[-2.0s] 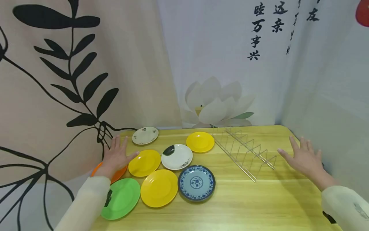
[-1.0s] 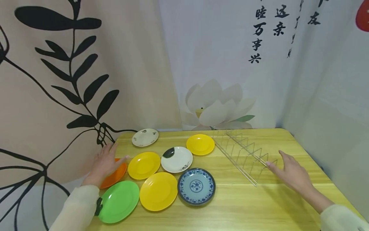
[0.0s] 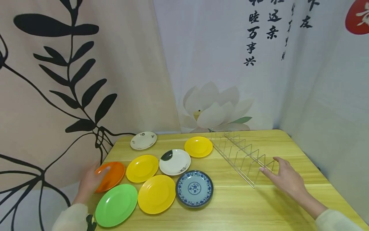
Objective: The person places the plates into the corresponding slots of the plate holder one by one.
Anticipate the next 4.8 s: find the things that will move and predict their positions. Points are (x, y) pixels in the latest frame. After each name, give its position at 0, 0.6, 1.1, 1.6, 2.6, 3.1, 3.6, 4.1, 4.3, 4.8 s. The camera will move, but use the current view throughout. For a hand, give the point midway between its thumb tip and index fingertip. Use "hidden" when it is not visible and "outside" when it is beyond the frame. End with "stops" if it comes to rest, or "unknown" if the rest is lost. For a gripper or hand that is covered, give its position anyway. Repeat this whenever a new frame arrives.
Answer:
orange plate: (109, 176) (109, 176) (109, 176) (107, 177) (107, 175) (109, 161) (133, 145) (161, 138) (176, 136) (207, 131)
left hand: (100, 165) (95, 172) (90, 176) (88, 180) (89, 182) (90, 168) (115, 150) (145, 138) (160, 134) (193, 126)
right hand: (265, 162) (264, 163) (264, 164) (265, 164) (264, 163) (265, 160) (264, 156) stops

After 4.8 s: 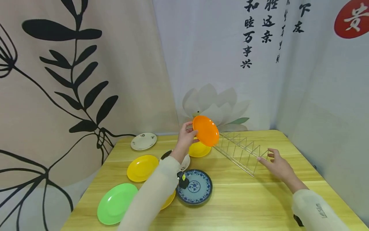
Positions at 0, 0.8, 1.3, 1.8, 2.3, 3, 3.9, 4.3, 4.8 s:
orange plate: (206, 131) (241, 133) (251, 138) (258, 154) stops
left hand: (192, 126) (228, 127) (241, 132) (246, 139) (234, 136) (198, 126) (149, 138) (128, 153) (107, 173)

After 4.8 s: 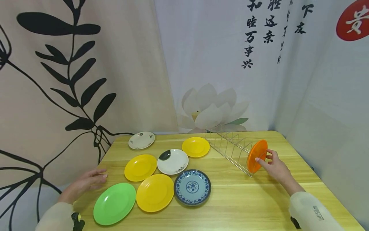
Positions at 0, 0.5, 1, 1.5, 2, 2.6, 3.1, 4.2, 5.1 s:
green plate: (115, 203) (115, 203) (115, 203) (114, 204) (112, 195) (118, 175) (137, 157) (177, 131) (214, 127)
left hand: (104, 173) (100, 186) (101, 190) (104, 193) (99, 186) (103, 167) (121, 151) (162, 127) (199, 123)

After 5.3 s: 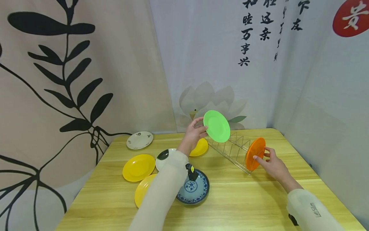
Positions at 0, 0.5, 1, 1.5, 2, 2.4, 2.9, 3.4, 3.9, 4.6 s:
green plate: (217, 126) (233, 128) (241, 132) (245, 139) (246, 149) stops
left hand: (203, 122) (219, 123) (229, 127) (234, 133) (230, 136) (221, 133) (207, 128) (184, 124) (163, 126) (133, 136)

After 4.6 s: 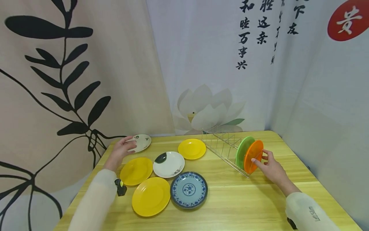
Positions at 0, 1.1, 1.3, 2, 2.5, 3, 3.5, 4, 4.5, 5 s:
yellow plate: (137, 171) (137, 171) (137, 171) (135, 171) (135, 171) (131, 168) (126, 164) (132, 151) (158, 137) (182, 131)
left hand: (131, 139) (112, 169) (115, 171) (119, 173) (118, 173) (115, 169) (109, 166) (117, 152) (141, 136) (165, 129)

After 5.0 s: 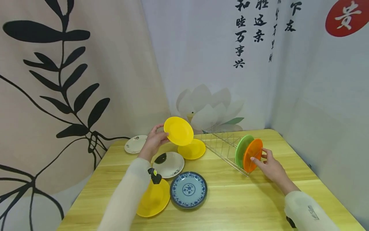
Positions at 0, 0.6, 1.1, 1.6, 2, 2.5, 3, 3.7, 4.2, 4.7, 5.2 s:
yellow plate: (179, 131) (197, 128) (214, 128) (225, 130) (230, 134) (234, 147) stops
left hand: (164, 129) (183, 125) (201, 124) (213, 126) (220, 130) (220, 134) (213, 134) (190, 129) (160, 129) (140, 148) (143, 161)

